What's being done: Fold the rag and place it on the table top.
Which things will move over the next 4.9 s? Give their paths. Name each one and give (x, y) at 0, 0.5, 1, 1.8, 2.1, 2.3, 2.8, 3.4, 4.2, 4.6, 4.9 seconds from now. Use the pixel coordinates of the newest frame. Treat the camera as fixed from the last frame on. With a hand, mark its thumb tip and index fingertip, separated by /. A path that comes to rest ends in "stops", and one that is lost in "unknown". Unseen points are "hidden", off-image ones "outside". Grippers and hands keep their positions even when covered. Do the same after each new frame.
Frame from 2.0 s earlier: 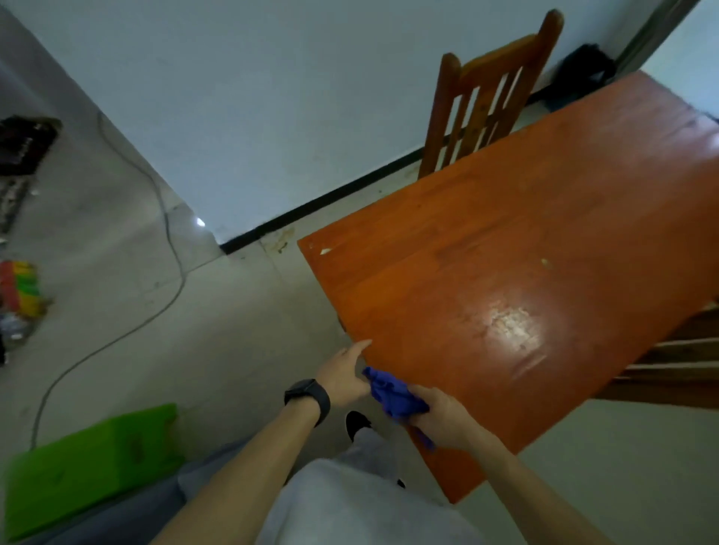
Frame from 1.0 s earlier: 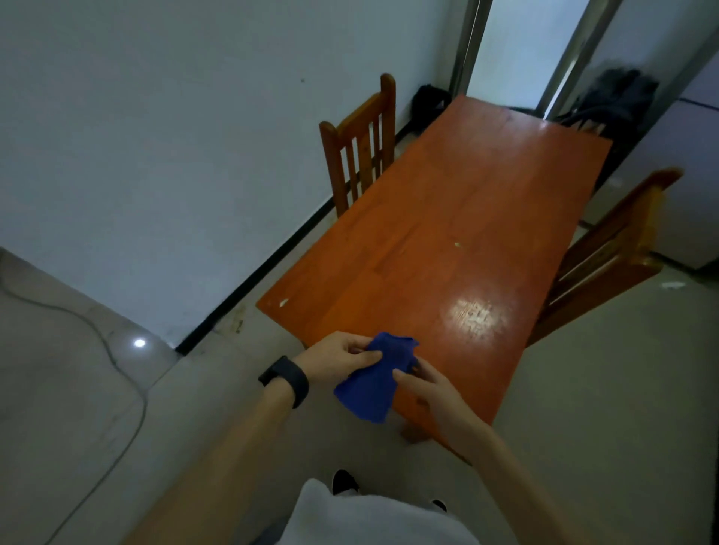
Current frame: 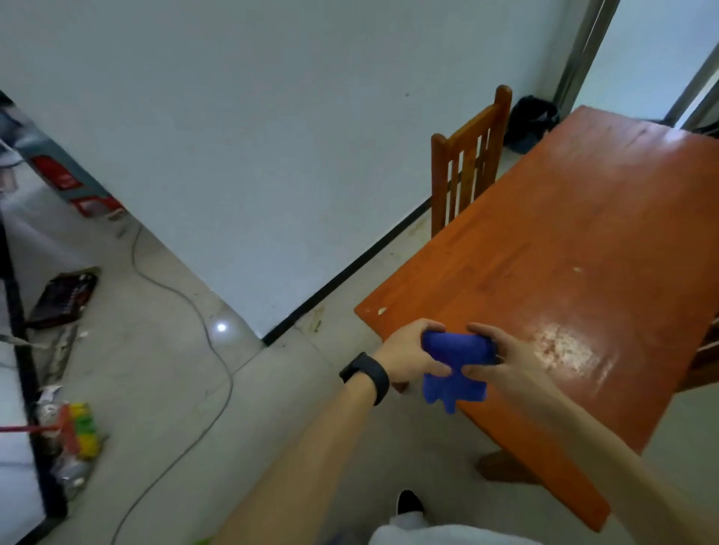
blue rag: (456, 366) (423, 358) (423, 350) (429, 285) (430, 297) (425, 299) (393, 318) (389, 315) (360, 348) (386, 365) (374, 352)
left hand: (452, 367)/(444, 331) (423, 319)/(416, 324) (412, 333)/(406, 332) (417, 287)/(404, 278) (408, 313)/(411, 296) (402, 305)/(405, 296) (373, 308)/(374, 315) (394, 288)/(392, 288) (384, 355)/(409, 328) (367, 312)/(368, 316) (361, 285)/(364, 284)
right hand: (463, 370)/(462, 329) (436, 330)/(437, 334) (425, 351)/(436, 335) (440, 282)/(445, 285) (429, 313)/(451, 295) (423, 318)/(433, 308) (389, 339)/(387, 345) (428, 318)/(426, 322) (415, 306)/(418, 308) (457, 369)/(458, 353) (467, 374)/(456, 367)

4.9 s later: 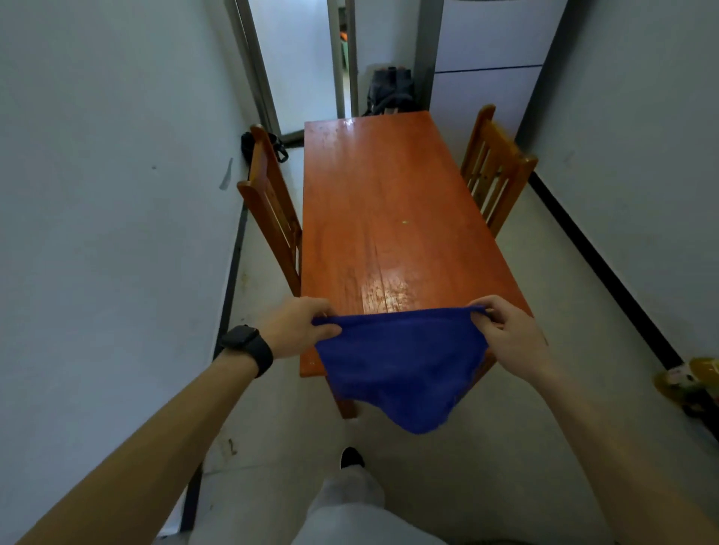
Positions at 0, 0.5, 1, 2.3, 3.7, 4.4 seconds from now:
blue rag: (402, 361) (367, 294) (358, 293) (361, 306) (363, 312) (364, 288)
left hand: (340, 324)/(339, 323) (312, 251)/(315, 247) (313, 248)/(311, 250) (314, 330)/(316, 324) (431, 320)/(403, 319) (382, 309)/(376, 300)
right hand: (472, 309)/(465, 310) (433, 250)/(432, 249) (407, 248)/(406, 250) (406, 322)/(407, 319) (405, 286)/(408, 284) (397, 267)/(394, 268)

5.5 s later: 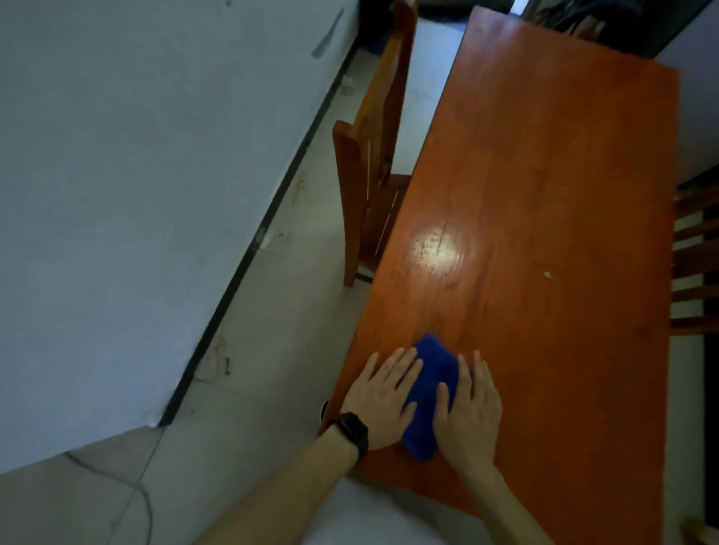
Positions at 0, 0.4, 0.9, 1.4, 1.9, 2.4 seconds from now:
blue rag: (428, 393) (430, 396) (408, 413) (376, 435) (381, 426) (382, 419)
left hand: (416, 397)/(416, 355) (407, 389)/(402, 346) (378, 416)/(369, 406) (347, 433)/(335, 426) (356, 413)/(350, 407) (377, 417)/(379, 371)
right hand: (444, 383)/(466, 359) (467, 409)/(506, 404) (428, 442)/(437, 444) (398, 455)/(408, 457) (400, 453)/(408, 454) (395, 428)/(412, 394)

